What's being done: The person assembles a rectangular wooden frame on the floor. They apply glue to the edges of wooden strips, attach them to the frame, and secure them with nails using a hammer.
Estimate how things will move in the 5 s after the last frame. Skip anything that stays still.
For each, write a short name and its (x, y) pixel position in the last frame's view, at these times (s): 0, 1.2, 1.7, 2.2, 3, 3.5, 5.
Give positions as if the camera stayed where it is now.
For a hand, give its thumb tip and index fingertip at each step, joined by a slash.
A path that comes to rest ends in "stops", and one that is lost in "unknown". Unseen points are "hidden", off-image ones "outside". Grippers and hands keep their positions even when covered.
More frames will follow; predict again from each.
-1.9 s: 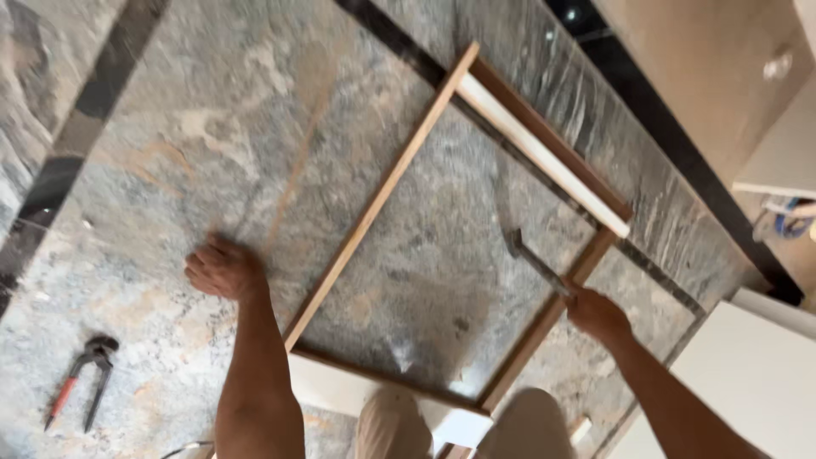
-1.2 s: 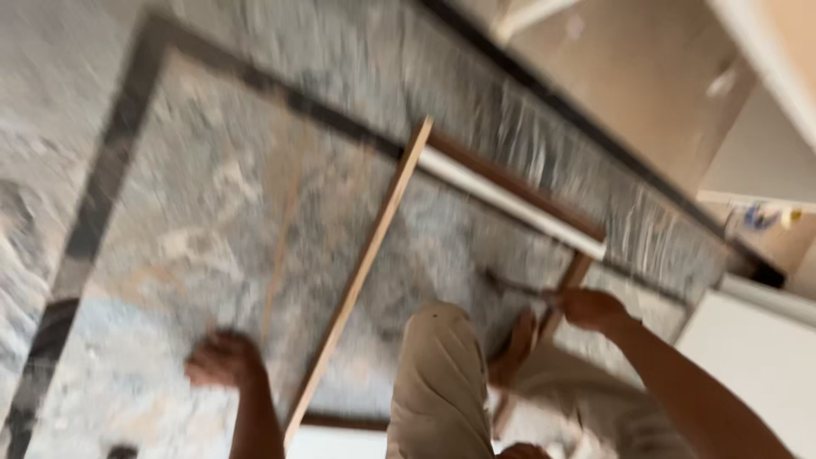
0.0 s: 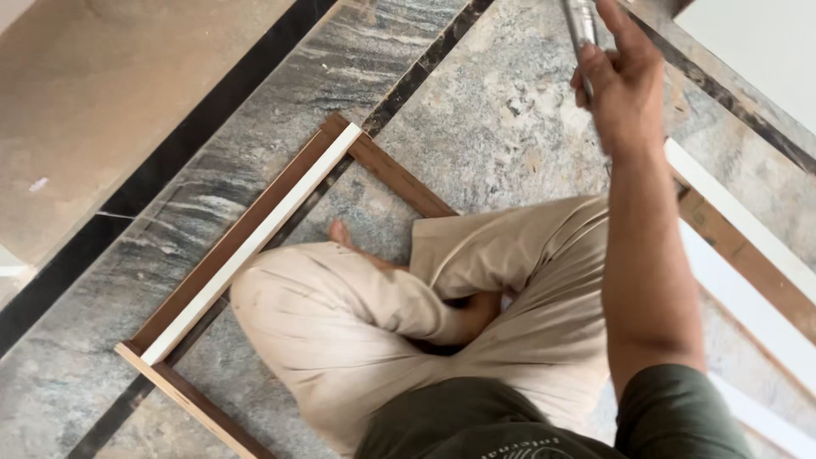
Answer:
metal-handled hammer: (580, 23) (530, 28) (457, 66) (431, 86) (493, 53) (531, 43) (466, 61)
left hand: (267, 302)/(269, 307) (362, 136)/(363, 132) (328, 136)/(325, 129) (333, 138)/(326, 139) (416, 134)/(419, 129) (450, 124)/(453, 128) (332, 143)/(328, 139)
right hand: (586, 46)/(600, 1) (519, 75)/(532, 55) (465, 123)/(471, 109) (447, 129)/(458, 120) (505, 79)/(512, 71) (532, 72)/(535, 70) (477, 103)/(485, 99)

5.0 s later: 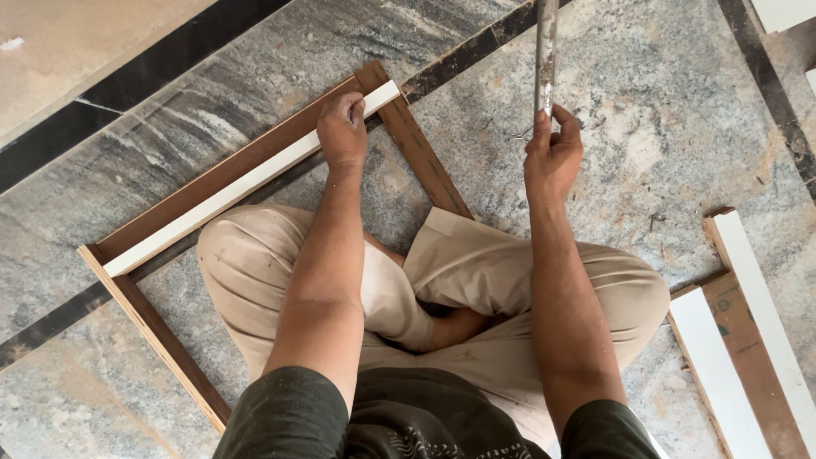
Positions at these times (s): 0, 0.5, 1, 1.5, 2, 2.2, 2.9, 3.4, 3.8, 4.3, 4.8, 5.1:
metal-handled hammer: (546, 57) (428, 109) (391, 122) (395, 107) (433, 117) (433, 111) (411, 112) (394, 110) (417, 75) (437, 82) (448, 89) (438, 95)
left hand: (361, 101)/(358, 95) (364, 105)/(352, 84) (364, 105)/(344, 78) (361, 102)/(343, 78) (373, 125)/(344, 91) (363, 110)/(356, 97) (362, 116)/(353, 107) stops
right hand: (540, 113)/(551, 110) (460, 158)/(474, 137) (429, 168)/(424, 136) (431, 167)/(430, 132) (456, 169)/(463, 134) (452, 160)/(462, 127) (438, 163)/(441, 127) (426, 158)/(424, 125) (439, 143)/(443, 109) (448, 144)/(456, 112) (463, 148)/(475, 116) (455, 152)/(466, 122)

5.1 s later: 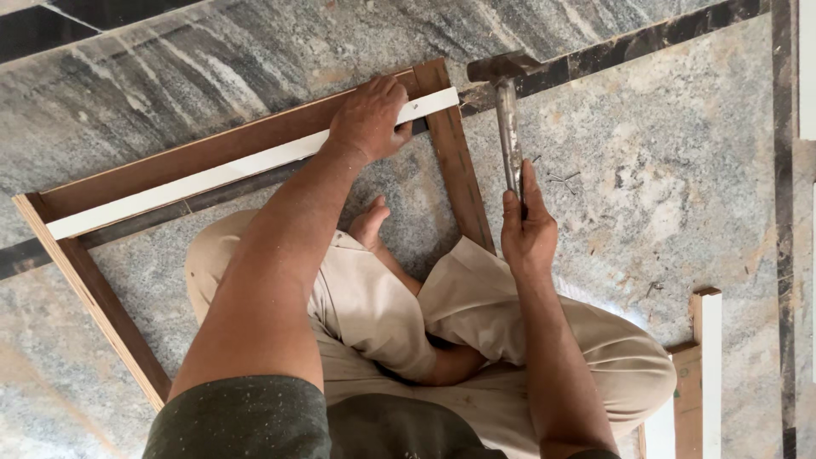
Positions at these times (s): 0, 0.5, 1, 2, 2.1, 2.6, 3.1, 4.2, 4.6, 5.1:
metal-handled hammer: (509, 128) (468, 143) (469, 149) (464, 150) (479, 150) (494, 124) (529, 173) (488, 140) (555, 115) (533, 119)
left hand: (405, 124)/(394, 103) (407, 124)/(391, 100) (407, 122)/(395, 101) (406, 122)/(394, 102) (406, 125)/(395, 106) (405, 125)/(396, 100) (410, 124)/(385, 92) (411, 121)/(389, 94) (446, 136)/(454, 92) (461, 145)/(470, 100)
right hand: (510, 194)/(530, 165) (486, 204)/(499, 170) (484, 205)/(493, 171) (481, 209)/(490, 176) (488, 208)/(504, 176) (494, 189)/(515, 160) (505, 212)/(524, 185) (489, 195)/(510, 163) (525, 173)/(557, 150) (508, 179)/(533, 153)

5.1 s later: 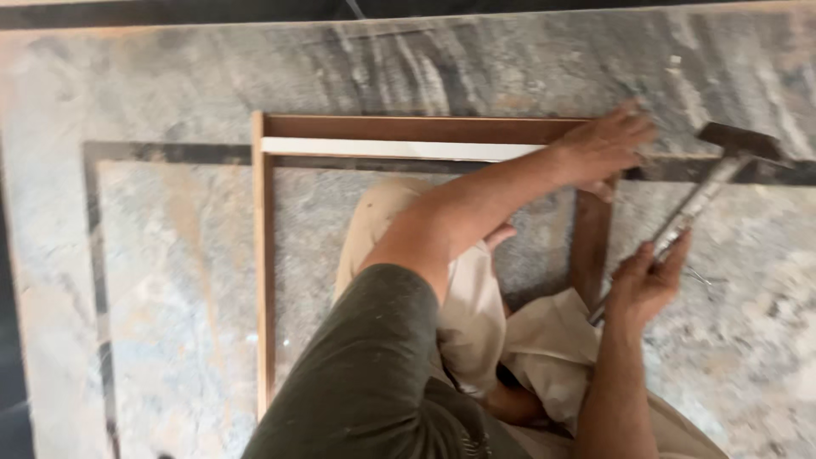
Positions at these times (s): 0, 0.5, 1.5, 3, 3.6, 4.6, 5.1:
metal-handled hammer: (695, 204) outside outside (676, 290) (610, 234) (478, 194) (458, 187)
small nail: hidden hidden hidden (374, 151) (392, 151) (395, 148) (406, 143)
left hand: (603, 202)/(631, 164) (639, 207)/(647, 160) (644, 175)/(652, 162) (404, 140)/(404, 133) (417, 144)/(419, 139) (420, 151)/(419, 126) (421, 153)/(419, 121)
right hand: (641, 253)/(680, 238) outside outside (597, 341)/(640, 328) (568, 288)/(595, 276) (486, 246)/(504, 216) (472, 235)/(481, 204)

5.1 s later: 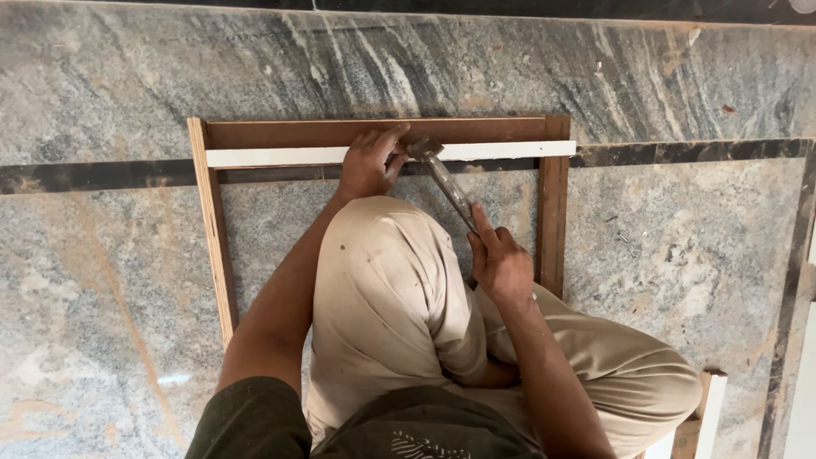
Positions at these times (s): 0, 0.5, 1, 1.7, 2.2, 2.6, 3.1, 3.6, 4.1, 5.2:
metal-handled hammer: (451, 191) (449, 192) (481, 192) (482, 195) (472, 185) (463, 187) (459, 187) (462, 199) (470, 202) (488, 201)
left hand: (404, 159)/(404, 127) (403, 157)/(402, 125) (389, 169)/(387, 144) (391, 169)/(386, 145) (408, 172)/(412, 139) (402, 169)/(406, 137) (389, 172)/(385, 149) (386, 170)/(384, 144) (386, 177)/(384, 152) (381, 167)/(372, 152)
right hand: (470, 236)/(478, 206) (471, 234)/(476, 205) (490, 237)/(507, 209) (490, 242)/(507, 214) (486, 234)/(498, 206) (480, 234)/(491, 205) (478, 236)/(488, 209) (483, 242)/(488, 212) (487, 243)/(492, 215) (500, 245)/(512, 217)

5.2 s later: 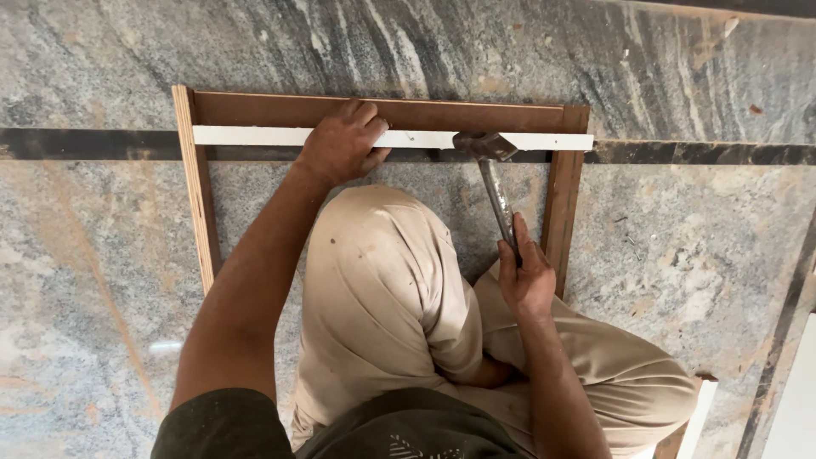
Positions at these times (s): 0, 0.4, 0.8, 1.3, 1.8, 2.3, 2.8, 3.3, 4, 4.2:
metal-handled hammer: (496, 196) (495, 191) (468, 187) (476, 180) (512, 197) (509, 216) (604, 203) (651, 204) (655, 204) (686, 215)
left hand: (384, 152)/(375, 135) (386, 153)/(377, 133) (389, 152)/(380, 132) (391, 160)/(386, 136) (385, 154)/(378, 135) (382, 153)/(374, 136) (397, 163)/(386, 129) (491, 153)/(516, 115) (488, 157)/(515, 105) (459, 168)/(507, 102)
right hand: (504, 243)/(520, 215) (507, 244)/(520, 219) (486, 230)/(494, 203) (490, 236)/(501, 209) (506, 242)/(529, 225) (498, 245)/(521, 238) (586, 264)/(620, 241) (612, 256)/(650, 240) (615, 251)/(649, 238) (643, 258)/(674, 247)

